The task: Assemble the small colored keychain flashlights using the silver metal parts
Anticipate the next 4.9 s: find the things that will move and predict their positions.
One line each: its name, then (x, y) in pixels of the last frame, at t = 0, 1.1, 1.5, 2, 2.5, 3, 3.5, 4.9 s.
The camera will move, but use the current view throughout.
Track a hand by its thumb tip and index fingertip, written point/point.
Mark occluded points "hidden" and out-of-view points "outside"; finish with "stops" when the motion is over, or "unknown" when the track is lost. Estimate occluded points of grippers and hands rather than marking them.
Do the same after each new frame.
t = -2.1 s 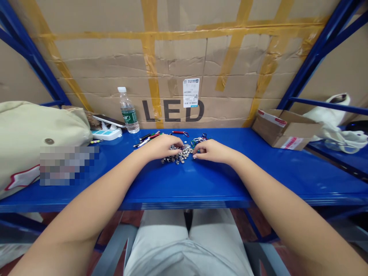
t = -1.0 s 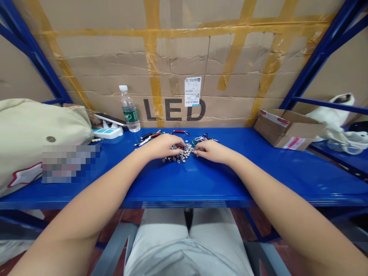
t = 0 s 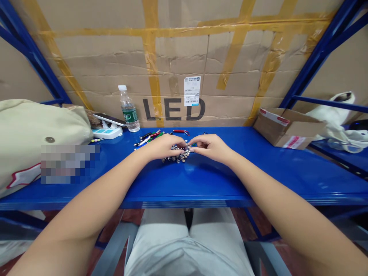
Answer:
left hand: (182, 151)/(186, 150) (181, 152)/(185, 150) (180, 149)/(183, 147) stops
right hand: (191, 149)/(188, 145) (192, 147)/(190, 146) (192, 149)/(190, 148) (183, 154)/(183, 156) (184, 155)/(182, 157) (187, 148)/(187, 149) (186, 142)/(186, 143) (188, 144)/(187, 143)

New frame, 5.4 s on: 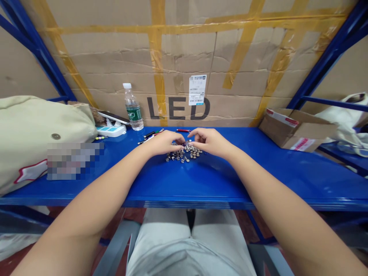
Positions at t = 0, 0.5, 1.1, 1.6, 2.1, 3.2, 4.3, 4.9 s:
left hand: (183, 148)/(184, 146) (179, 144)/(181, 142) (178, 144)/(180, 143) (179, 145)/(180, 144) (179, 145)/(182, 144) (181, 142)/(185, 141) (183, 129)/(181, 139) (182, 123)/(178, 141)
right hand: (191, 143)/(189, 140) (176, 162)/(172, 158) (185, 149)/(183, 150) (176, 161)/(172, 162) (190, 142)/(190, 140) (190, 141)/(195, 145) (191, 136)/(196, 142) (205, 155)/(208, 156)

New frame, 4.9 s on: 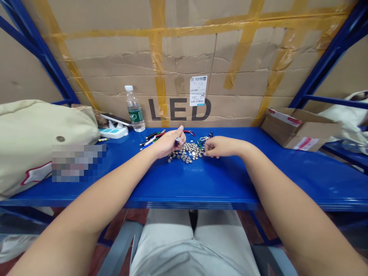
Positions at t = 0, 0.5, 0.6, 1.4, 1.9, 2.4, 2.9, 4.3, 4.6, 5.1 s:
silver button battery: (204, 153) (201, 148) (199, 147) (195, 137) hidden hidden hidden hidden hidden hidden
left hand: (184, 124)/(180, 141) (186, 127)/(183, 143) (187, 128)/(184, 144) (183, 127)/(182, 142) (184, 130)/(183, 144) (185, 130)/(183, 145) (186, 130)/(183, 144) (187, 129)/(186, 144) stops
right hand: (207, 155)/(210, 156) (202, 150)/(202, 151) (200, 149)/(201, 148) (197, 140)/(196, 137) (194, 148)/(198, 150) (193, 152)/(193, 152) (197, 144)/(195, 147) (184, 144)/(185, 142) (187, 142)/(187, 136) (188, 149)/(182, 144)

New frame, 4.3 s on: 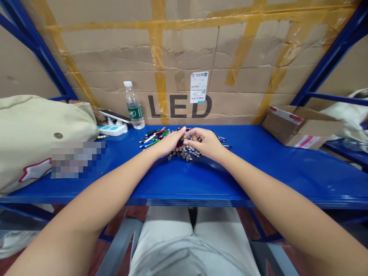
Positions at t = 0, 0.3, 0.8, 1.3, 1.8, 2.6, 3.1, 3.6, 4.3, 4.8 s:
purple flashlight body: (180, 142) (180, 141) (179, 141) (178, 141) (179, 142) (179, 142) (179, 142) (179, 142) (180, 141) (187, 136)
left hand: (187, 126)/(186, 141) (186, 125)/(189, 140) (185, 126)/(186, 141) (184, 126)/(187, 140) (186, 128)/(187, 141) (186, 128)/(188, 142) (186, 128)/(188, 142) (186, 128)/(188, 142) (186, 132)/(188, 141) (190, 136)/(193, 137)
right hand: (185, 142)/(185, 139) (187, 139)/(188, 133) (188, 147)/(182, 141) (198, 147)/(196, 147) (200, 154)/(197, 156) (197, 148)/(195, 148) (196, 148)/(198, 152) (197, 148)/(197, 151) (195, 146)/(194, 147) (193, 134)/(192, 133)

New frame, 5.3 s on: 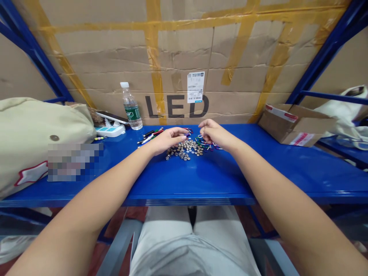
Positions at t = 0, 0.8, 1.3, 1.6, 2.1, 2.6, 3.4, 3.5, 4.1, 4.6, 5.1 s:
purple flashlight body: (185, 135) (184, 137) (186, 137) (186, 140) (187, 144) (188, 144) (186, 133) (186, 133) (181, 133) (182, 132) (184, 134)
left hand: (187, 138)/(190, 133) (186, 137)/(189, 134) (186, 139)/(189, 136) (187, 142)/(191, 139) (186, 147)/(189, 146) (189, 147)/(192, 148) (188, 137)/(190, 133) (189, 136)/(190, 134) (186, 134)/(187, 131) (186, 136)/(190, 131) (189, 137)/(190, 133)
right hand: (202, 133)/(197, 128) (191, 152)/(189, 152) (194, 145)/(191, 143) (192, 141)/(190, 138) (194, 148)/(186, 139) (193, 149)/(190, 139) (192, 130)/(196, 140) (192, 129)/(197, 139) (209, 149)/(216, 149) (214, 139)/(216, 142) (196, 141)/(197, 140)

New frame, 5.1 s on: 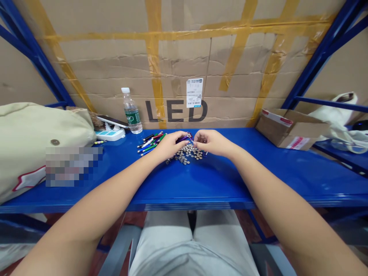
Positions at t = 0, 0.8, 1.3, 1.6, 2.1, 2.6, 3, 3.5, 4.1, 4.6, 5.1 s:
purple flashlight body: (184, 138) (181, 139) (181, 138) (182, 137) (184, 140) (183, 136) (180, 137) (182, 137) (184, 138) (183, 137) (184, 129)
flashlight end cap with purple carabiner: (194, 143) (194, 134) (194, 134) (193, 138) (195, 141) (192, 134) (195, 133) (189, 137) (192, 136) (192, 137) (189, 133)
left hand: (189, 142)/(190, 138) (186, 143)/(181, 139) (186, 141)/(183, 137) (187, 140)/(185, 136) (189, 143)/(187, 138) (191, 140)/(184, 137) (187, 141)/(181, 138) (184, 138)/(182, 137) (185, 140)/(182, 139) (185, 140)/(181, 138) (186, 131)/(181, 130)
right hand: (195, 145)/(196, 144) (193, 140)/(190, 136) (194, 141)/(191, 134) (192, 144)/(190, 138) (191, 147)/(192, 144) (190, 142)/(192, 144) (197, 136)/(198, 140) (192, 141)/(193, 145) (194, 138)/(194, 143) (193, 140)/(195, 146) (197, 135)/(200, 140)

